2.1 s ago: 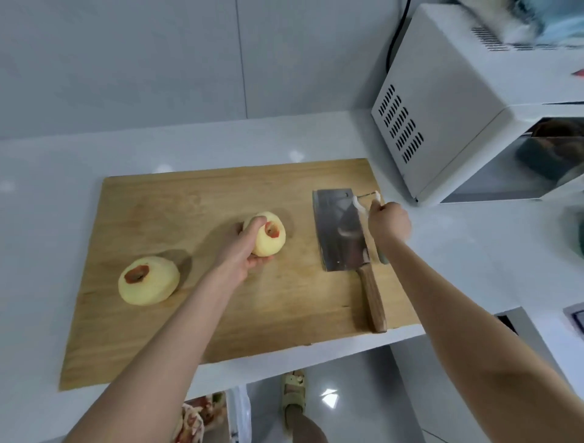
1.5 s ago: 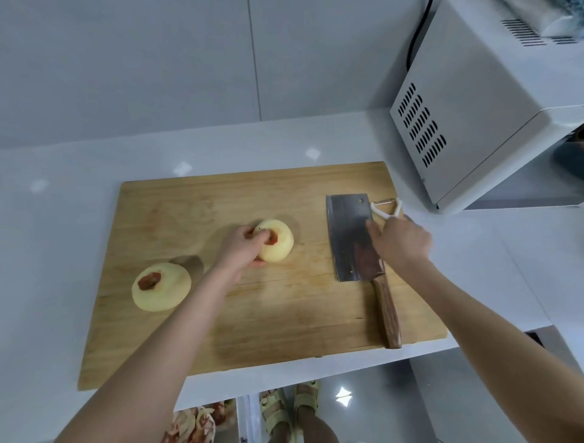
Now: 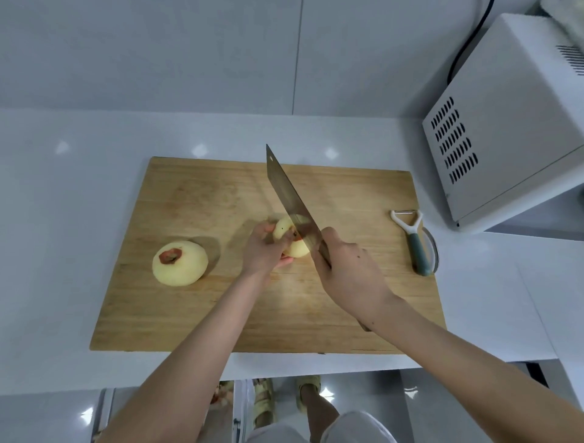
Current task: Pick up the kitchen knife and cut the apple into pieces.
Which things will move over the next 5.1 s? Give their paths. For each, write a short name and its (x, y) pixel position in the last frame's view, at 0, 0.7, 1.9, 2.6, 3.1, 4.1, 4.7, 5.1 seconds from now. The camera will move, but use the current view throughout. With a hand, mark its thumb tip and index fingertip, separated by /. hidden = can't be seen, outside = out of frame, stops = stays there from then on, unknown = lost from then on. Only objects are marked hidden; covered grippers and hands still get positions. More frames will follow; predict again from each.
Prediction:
cleaver with wooden handle: (306, 224) (297, 222) (309, 226) (300, 246) (303, 244) (308, 253) stops
peeled apple: (293, 236) (291, 236) (255, 254) (243, 270) (249, 263) stops
left hand: (291, 230)/(279, 226) (293, 232)/(281, 227) (258, 249)/(258, 247) (260, 256)/(262, 261) (267, 253)/(266, 249) (270, 267)/(267, 256) (276, 259)/(274, 253) (254, 241)/(273, 249)
right hand: (312, 247)/(319, 244) (302, 240)/(302, 240) (314, 254)/(317, 266) (300, 275)/(305, 286) (305, 270)/(314, 284) (310, 274)/(327, 291) (310, 274)/(320, 292) (310, 273)/(324, 297)

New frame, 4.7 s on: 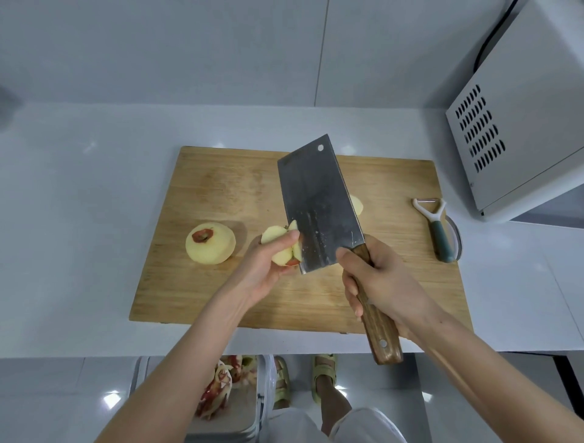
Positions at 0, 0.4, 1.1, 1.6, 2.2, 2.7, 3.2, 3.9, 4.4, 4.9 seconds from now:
cleaver with wooden handle: (332, 229) (333, 230) (349, 198) (275, 238) (278, 245) (274, 242) (276, 236) (275, 236) (273, 235) (275, 231)
left hand: (303, 237)/(301, 232) (284, 218)/(300, 229) (259, 215)/(286, 222) (297, 251)/(295, 215) (297, 256)/(302, 220) (294, 257)/(305, 219) (293, 267)/(302, 219) (302, 255)/(307, 226) (300, 260)/(299, 231) (296, 253)/(300, 227)
right hand: (338, 248)/(348, 265) (338, 247)/(352, 270) (353, 222)/(360, 234) (323, 290)/(327, 284) (326, 293)/(330, 285) (320, 287)/(323, 277) (315, 287)/(323, 282) (319, 288)/(324, 278) (314, 289)/(317, 276) (311, 288)/(315, 273)

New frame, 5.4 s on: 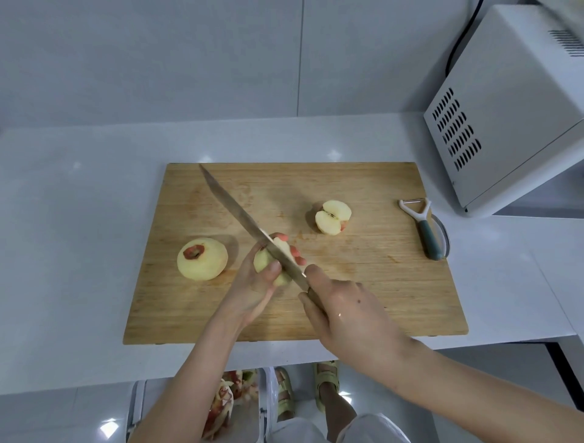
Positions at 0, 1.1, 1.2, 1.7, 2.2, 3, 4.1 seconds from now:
cleaver with wooden handle: (266, 241) (320, 235) (319, 237) (313, 235) (305, 257) (233, 328) (362, 217)
peeled apple: (274, 260) (270, 249) (270, 250) (271, 250) (251, 269) (144, 374) (298, 260)
left hand: (286, 263)/(292, 241) (289, 234)/(297, 226) (292, 237)/(298, 230) (288, 235)/(293, 228) (271, 256)/(265, 252) (137, 334)/(165, 345) (320, 223)/(296, 204)
right hand: (304, 304)/(304, 285) (327, 257)/(334, 269) (326, 258)/(335, 269) (318, 258)/(324, 271) (313, 271)/(333, 291) (244, 341)/(267, 350) (374, 247)/(384, 247)

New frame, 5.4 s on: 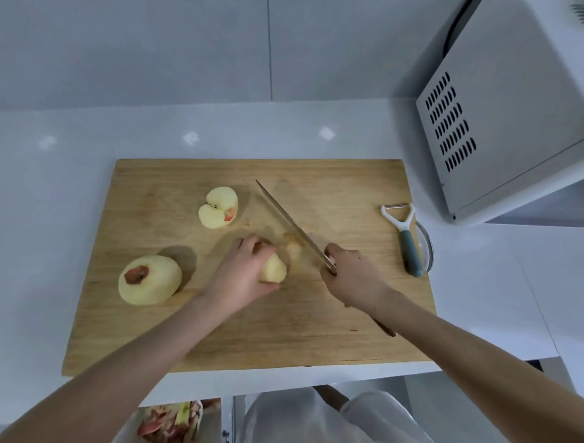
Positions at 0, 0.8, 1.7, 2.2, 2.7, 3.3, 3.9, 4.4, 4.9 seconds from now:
cleaver with wooden handle: (311, 243) (331, 236) (325, 235) (321, 236) (321, 235) (313, 233) (322, 236) (314, 236) (322, 236)
peeled apple: (270, 266) (305, 254) stops
left hand: (280, 283)/(277, 243) (307, 252)/(307, 242) stops
right hand: (325, 263)/(329, 267) (350, 261)/(361, 275) (345, 260)/(352, 275) (338, 259)/(340, 271) (344, 261)/(350, 276) (331, 254)/(330, 265) (346, 263)/(350, 280) (329, 255)/(327, 268) (343, 262)/(348, 278)

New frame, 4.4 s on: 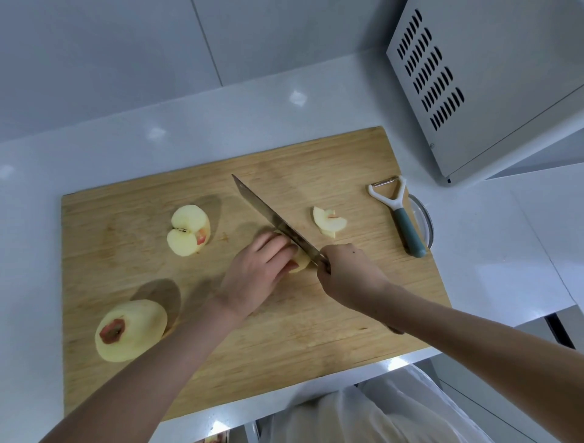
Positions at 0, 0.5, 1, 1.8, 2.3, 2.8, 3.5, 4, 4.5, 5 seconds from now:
right hand: (320, 259)/(322, 273) (337, 268)/(346, 287) (318, 260)/(319, 270) (321, 263)/(325, 278) (332, 265)/(338, 283) (322, 266)/(325, 278) (330, 268)/(337, 286) (311, 263)/(320, 274) (332, 266)/(339, 277) (312, 262)/(319, 273)

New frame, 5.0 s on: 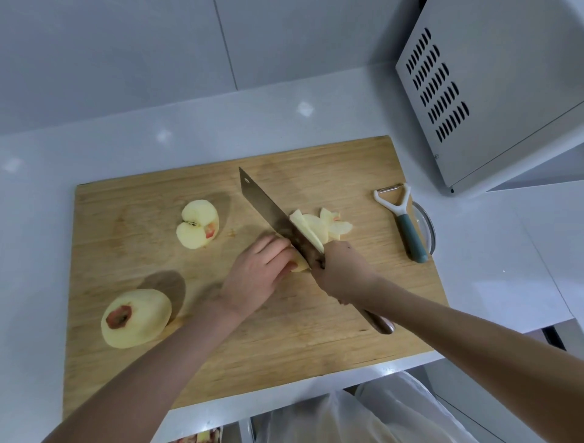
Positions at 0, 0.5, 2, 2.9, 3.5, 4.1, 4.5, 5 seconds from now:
right hand: (317, 261)/(323, 272) (331, 265)/(340, 278) (311, 262)/(319, 272) (313, 268)/(321, 272) (323, 267)/(329, 272) (318, 266)/(325, 266) (316, 269)/(325, 272) (312, 260)/(318, 268)

